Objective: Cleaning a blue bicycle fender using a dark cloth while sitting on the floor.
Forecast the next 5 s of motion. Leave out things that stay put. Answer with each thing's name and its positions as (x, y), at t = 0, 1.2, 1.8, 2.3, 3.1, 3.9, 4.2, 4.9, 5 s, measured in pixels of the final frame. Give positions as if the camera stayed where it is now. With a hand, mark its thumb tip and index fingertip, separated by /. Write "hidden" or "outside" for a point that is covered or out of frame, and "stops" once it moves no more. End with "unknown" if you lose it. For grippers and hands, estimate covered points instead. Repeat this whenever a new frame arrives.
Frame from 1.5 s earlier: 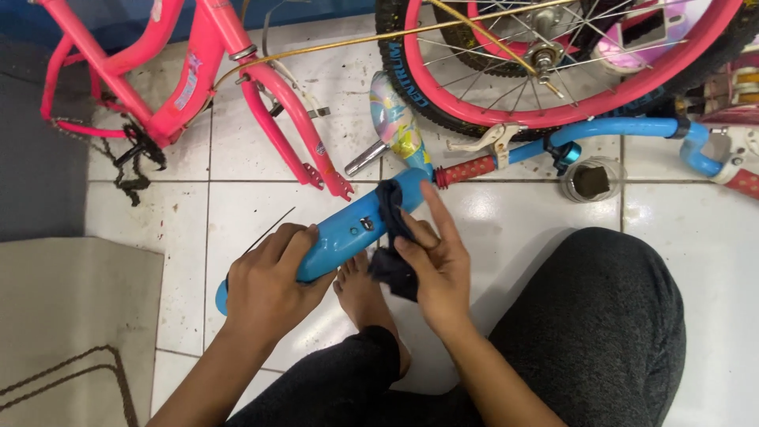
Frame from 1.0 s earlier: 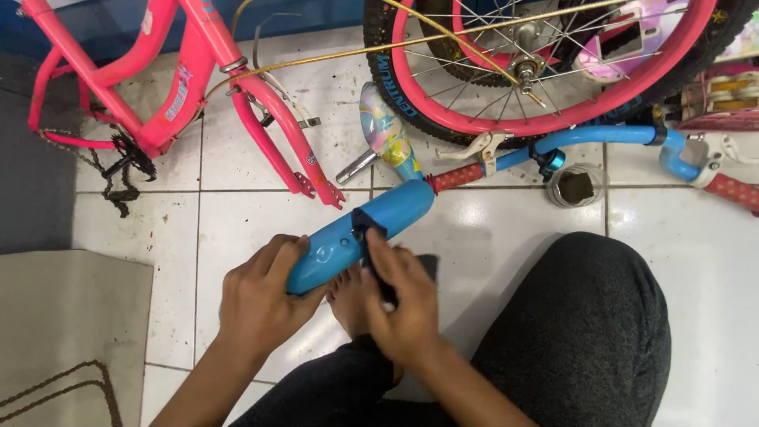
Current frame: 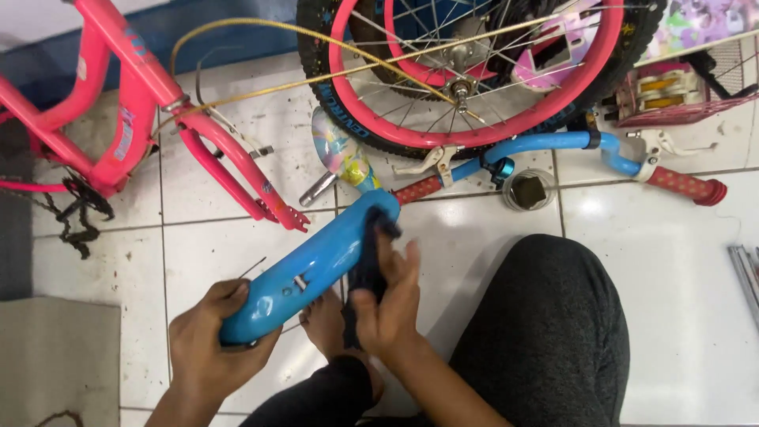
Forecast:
blue bicycle fender: (302, 273) (293, 293) (297, 305) (285, 309) (275, 295) (288, 293) (296, 302) (298, 314) (289, 316)
dark cloth: (368, 270) (358, 267) (329, 286) (331, 294) (299, 297) (319, 294) (323, 320) (320, 349) (315, 349)
left hand: (273, 316)/(238, 294) (279, 299)/(271, 290) (295, 316)/(289, 298) (295, 319)/(292, 294) (278, 306)/(269, 273) (308, 312)/(281, 275) (311, 320)/(295, 284) (304, 325)/(294, 303) (304, 323)/(288, 302)
right hand: (355, 292)/(412, 242) (361, 305)/(382, 234) (367, 331)/(325, 263) (307, 383)/(297, 277) (273, 336)/(310, 260) (304, 328)/(338, 245) (296, 361)/(349, 274) (284, 382)/(345, 298) (278, 381)/(340, 294)

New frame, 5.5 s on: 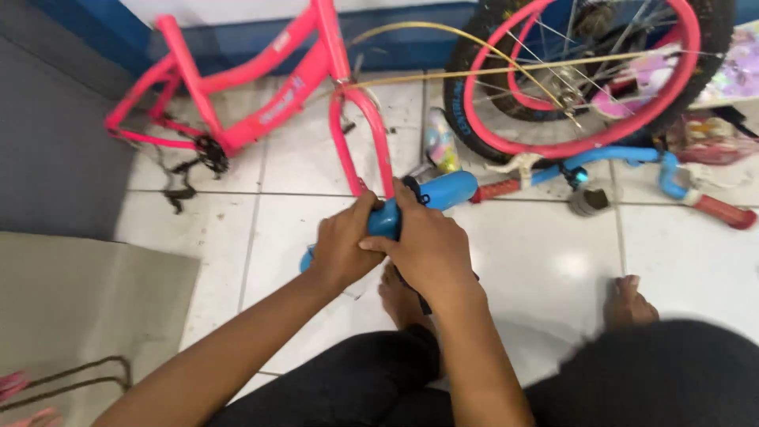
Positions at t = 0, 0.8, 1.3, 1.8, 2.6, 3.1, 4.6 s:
blue bicycle fender: (385, 219) (383, 225) (415, 222) (431, 202) (409, 209) (405, 204) (386, 209)
dark cloth: (410, 196) (412, 239) (461, 242) (463, 200) (440, 193) (457, 195) (462, 177)
left hand: (377, 243)/(375, 209) (388, 236)/(379, 205) (419, 255)/(421, 197) (434, 223)/(432, 185) (404, 227)/(400, 192) (400, 216)/(395, 190) (362, 222)/(343, 205)
right hand: (370, 246)/(399, 189) (370, 297)/(417, 212) (420, 285)/(483, 204) (429, 239)/(481, 161) (419, 228)/(438, 149) (446, 198)/(470, 132) (473, 197)/(487, 117)

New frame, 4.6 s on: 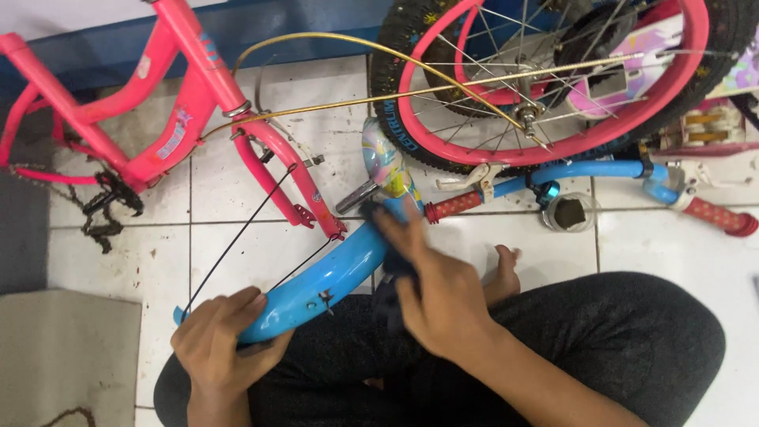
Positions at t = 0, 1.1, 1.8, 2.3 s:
blue bicycle fender: (314, 291) (296, 274) (300, 273) (306, 259)
dark cloth: (390, 270) (392, 258) (404, 258) (400, 273)
left hand: (288, 306)/(254, 302) (283, 297)/(263, 262) (272, 292)/(251, 262) (272, 286)/(264, 242)
right hand: (409, 284)/(413, 199) (413, 282)/(400, 207) (418, 290)/(417, 214) (416, 290)/(429, 214)

